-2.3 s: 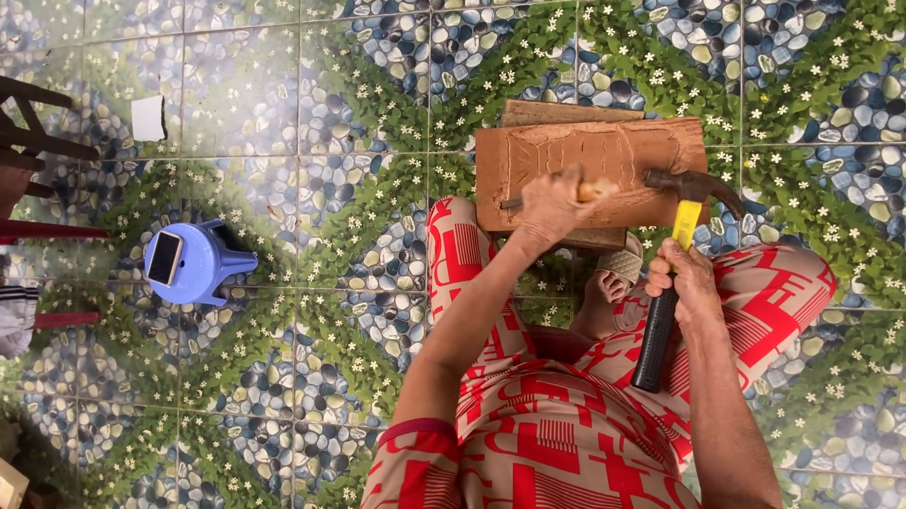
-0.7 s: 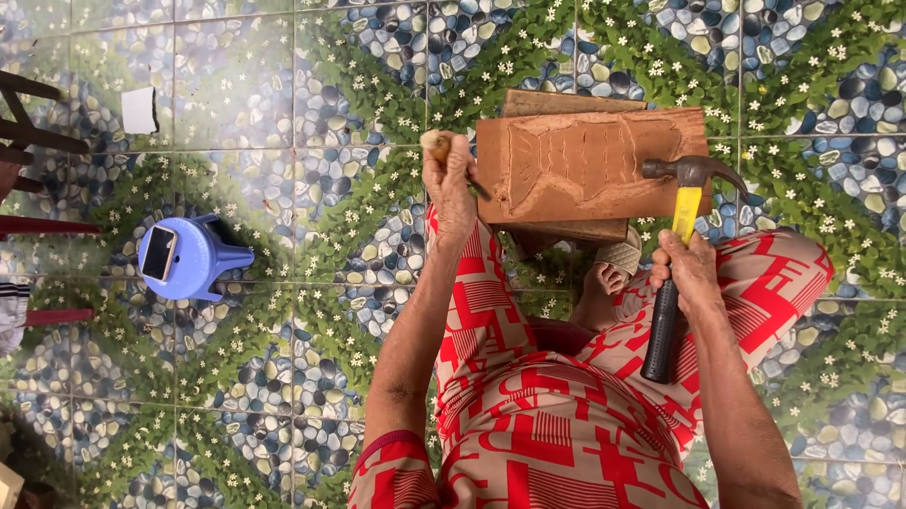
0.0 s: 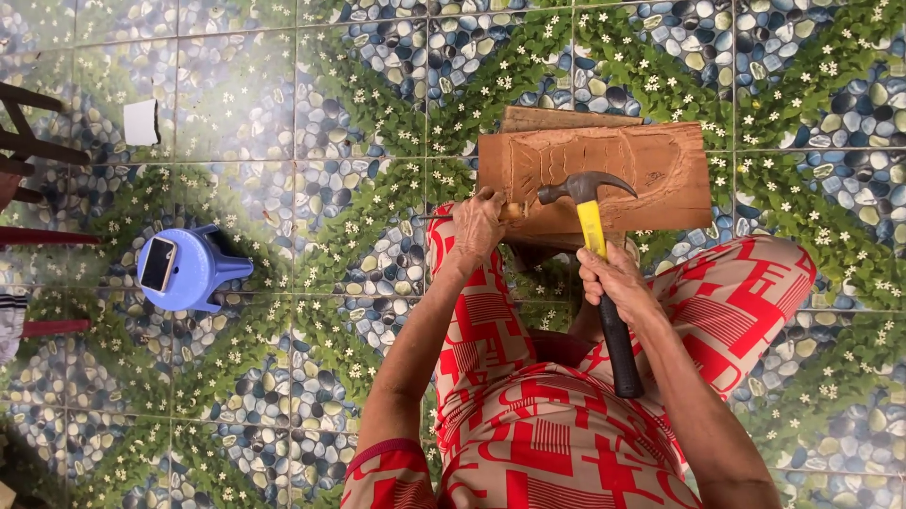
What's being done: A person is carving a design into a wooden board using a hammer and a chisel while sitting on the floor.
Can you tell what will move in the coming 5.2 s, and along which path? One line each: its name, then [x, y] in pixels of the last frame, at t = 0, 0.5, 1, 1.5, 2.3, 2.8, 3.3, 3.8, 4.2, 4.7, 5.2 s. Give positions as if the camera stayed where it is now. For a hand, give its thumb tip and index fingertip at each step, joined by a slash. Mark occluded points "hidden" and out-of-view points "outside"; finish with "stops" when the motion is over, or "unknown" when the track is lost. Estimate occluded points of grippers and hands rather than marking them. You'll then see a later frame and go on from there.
claw hammer with yellow and black handle: [596, 247] [596, 247] [597, 249] [597, 249] [469, 213] [403, 208] [400, 210] [425, 209] [408, 222] [451, 208] [460, 216]
wood-handled chisel: [503, 212] [456, 154] [452, 181] [458, 192] [435, 226] [430, 231] hidden hidden hidden [453, 228] [461, 225]
left hand: [505, 222]/[504, 205] [468, 127]/[457, 119] [440, 154]/[442, 155] [463, 175]/[456, 170] [453, 213]/[441, 202] [456, 218]/[446, 214] [468, 215]/[460, 211] [468, 220]/[464, 228] [474, 217]/[464, 209] [473, 222]/[464, 241] [479, 228]/[477, 228]
right hand: [578, 249]/[585, 255] [577, 252]/[581, 254] [578, 253]/[581, 254] [579, 252]/[583, 251] [471, 232]/[488, 214] [422, 225]/[435, 215] [412, 220]/[437, 224] [440, 223]/[456, 216] [418, 232]/[428, 219] [459, 219]/[477, 210] [473, 229]/[487, 222]

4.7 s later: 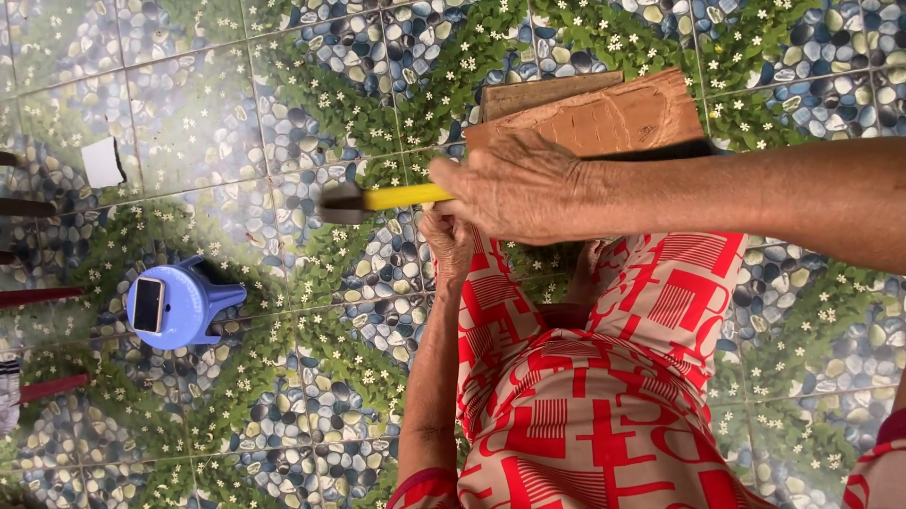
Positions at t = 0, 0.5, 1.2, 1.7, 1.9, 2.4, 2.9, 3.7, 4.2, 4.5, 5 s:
claw hammer with yellow and black handle: [439, 192] [450, 199] [470, 163] [650, 193] [697, 171] [698, 155] [663, 70] [665, 337] [625, 335] [626, 335] [632, 348]
wood-handled chisel: [442, 216] [449, 211] [460, 203] [472, 214] [476, 217] [484, 230] [516, 251] [547, 259] [549, 253] [552, 253] [541, 244]
carved wooden board: [587, 130] [587, 130] [587, 130] [587, 130] [587, 130] [590, 147] [563, 127] [557, 112] stops
left hand: [461, 207]/[454, 227] [467, 211]/[466, 212] [480, 200]/[469, 203] [488, 207]/[478, 203] [494, 210]/[484, 208] [504, 222]/[494, 223] [539, 248]/[522, 238] [572, 254]/[555, 242] [574, 247]/[557, 236] [573, 246]/[558, 237] [567, 238]/[549, 227]
right hand: [449, 202]/[466, 190] [465, 210]/[477, 200] [466, 181]/[492, 176] [630, 195]/[634, 205] [667, 172]/[674, 177] [667, 152]/[680, 152] [637, 77]/[652, 71] [652, 348]/[650, 316] [620, 342]/[626, 330] [625, 340]/[631, 326] [618, 349]/[615, 332]

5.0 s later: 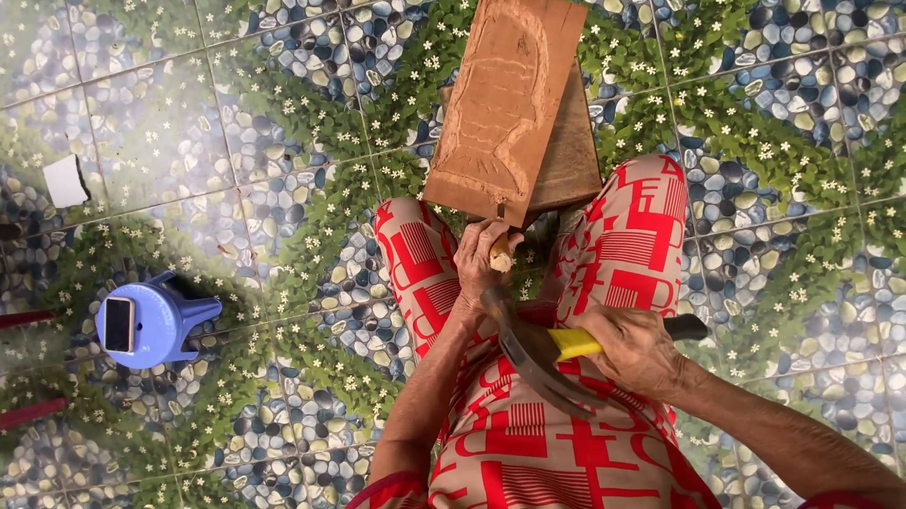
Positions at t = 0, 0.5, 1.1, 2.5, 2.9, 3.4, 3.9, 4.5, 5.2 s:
claw hammer with yellow and black handle: [590, 341] [612, 284] [586, 310] [644, 174] [618, 38] [586, 16] [637, 77] [652, 250] [647, 153]
wood-handled chisel: [500, 242] [494, 240] [496, 237] [465, 227] [420, 229] [428, 209] [405, 152] [497, 71] [442, 174]
carved wooden board: [505, 109] [505, 109] [505, 109] [505, 109] [505, 109] [495, 107] [525, 128] [556, 159] [540, 161]
left hand: [526, 234]/[506, 225] [516, 234]/[502, 225] [515, 227]/[503, 222] [481, 214]/[474, 212] [430, 209]/[421, 203] [442, 193]/[427, 182] [426, 163]/[415, 155] [507, 78]/[505, 63] [466, 171]/[463, 177]
right hand: [577, 343]/[575, 326] [586, 294]/[589, 287] [577, 316]/[574, 295] [603, 185]/[624, 199] [592, 41]/[607, 42] [565, 23]/[585, 36] [610, 86]/[626, 99] [628, 244]/[625, 246] [627, 146]/[631, 159]

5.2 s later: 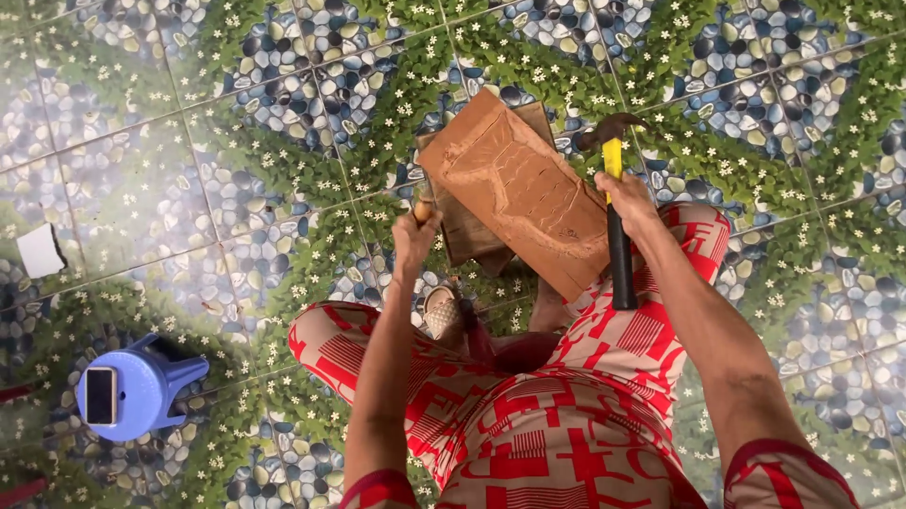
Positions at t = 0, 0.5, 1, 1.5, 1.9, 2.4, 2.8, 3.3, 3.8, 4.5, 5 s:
claw hammer with yellow and black handle: [614, 181] [596, 202] [591, 241] [589, 245] [588, 261] [601, 253] [632, 255] [603, 235] [582, 161] [579, 126] [555, 78]
wood-handled chisel: [422, 215] [432, 225] [425, 248] [428, 240] [427, 247] [353, 164] [423, 133] [428, 127] [432, 121] [431, 114] [443, 108]
carved wooden board: [521, 194] [521, 194] [503, 240] [506, 240] [503, 253] [503, 260] stops
low wooden stool: [471, 230] [463, 235] [453, 261] [457, 264] [454, 272] [444, 274] stops
left hand: [445, 210]/[443, 216] [453, 211]/[450, 222] [454, 235]/[455, 246] [454, 238]/[444, 252] [457, 240]/[446, 254] [354, 146]/[363, 153] [417, 108]/[431, 105] [431, 99]/[425, 92] [420, 91]/[438, 87] [423, 81]/[429, 81] [442, 82]/[452, 84]
right hand: [595, 176]/[600, 188] [582, 200]/[594, 204] [569, 243]/[596, 237] [567, 245]/[577, 244] [570, 265]/[583, 267] [579, 250]/[586, 246] [614, 246]/[617, 259] [586, 230]/[587, 244] [573, 168]/[569, 180] [572, 130]/[580, 155] [549, 74]/[549, 100]

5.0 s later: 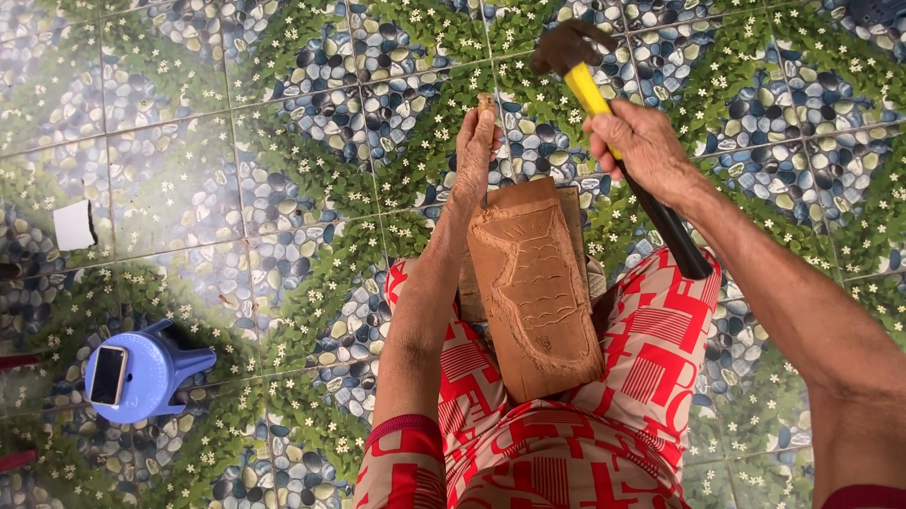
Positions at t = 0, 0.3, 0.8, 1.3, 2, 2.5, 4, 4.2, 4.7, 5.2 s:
claw hammer with yellow and black handle: [604, 120] [590, 85] [570, 95] [546, 56] [516, 69] [523, 64] [522, 12] [523, 55] [524, 64] [523, 52]
left hand: [489, 110]/[497, 113] [484, 121]/[482, 114] [484, 124]/[487, 124] [498, 141]/[489, 129] [495, 147]/[486, 139] [487, 138]/[476, 130] [494, 148]/[486, 146] stops
right hand: [599, 115]/[595, 140] [588, 89]/[579, 101] [572, 94]/[565, 116] [547, 58]/[551, 89] [516, 76]/[538, 94] [520, 65]/[542, 92] [543, 25]/[548, 39] [520, 67]/[542, 95] [542, 87]/[546, 89] [526, 66]/[548, 85]

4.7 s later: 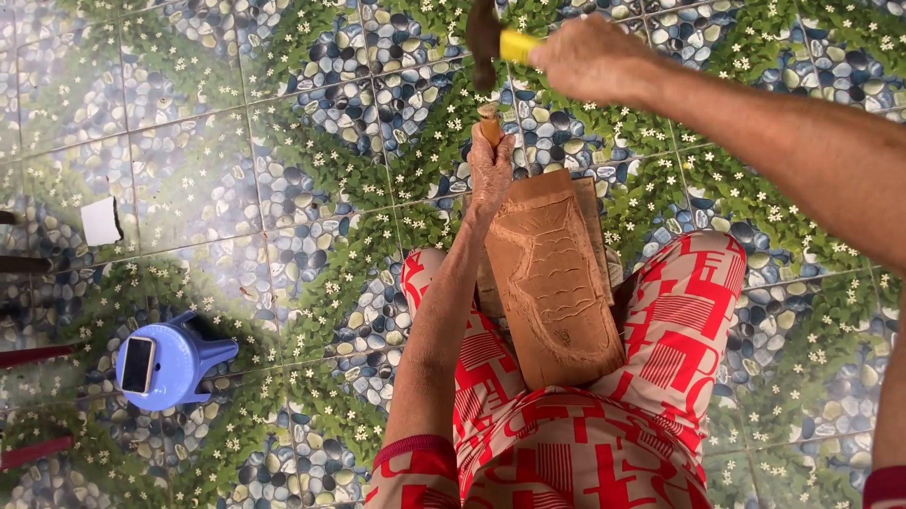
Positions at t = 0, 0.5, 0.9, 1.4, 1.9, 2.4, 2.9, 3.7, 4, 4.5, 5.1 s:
claw hammer with yellow and black handle: [534, 51] [532, 38] [529, 48] [527, 68] [539, 73] [520, 13] [521, 15] [526, 10] [522, 77] [524, 84] [541, 72]
wood-handled chisel: [491, 136] [486, 139] [491, 139] [488, 139] [485, 141] [495, 144] [494, 147] [483, 144] [481, 147] stops
left hand: [508, 138]/[497, 137] [504, 140]/[493, 135] [508, 139]/[494, 136] [506, 141]/[495, 139] [504, 140]/[492, 133] [513, 146]/[502, 145] [511, 150]/[503, 150] [502, 145]/[492, 140] [500, 150]/[491, 151] [503, 154]/[493, 158] [496, 146]/[493, 141]
right hand: [552, 74]/[557, 75] [536, 53]/[559, 72] [536, 66]/[549, 66] [538, 78]/[560, 96] [541, 79]/[574, 103] [544, 9]/[551, 47] [533, 21]/[535, 46] [546, 22]/[558, 51] [529, 84]/[548, 107] [526, 89]/[555, 116] [539, 76]/[578, 107]

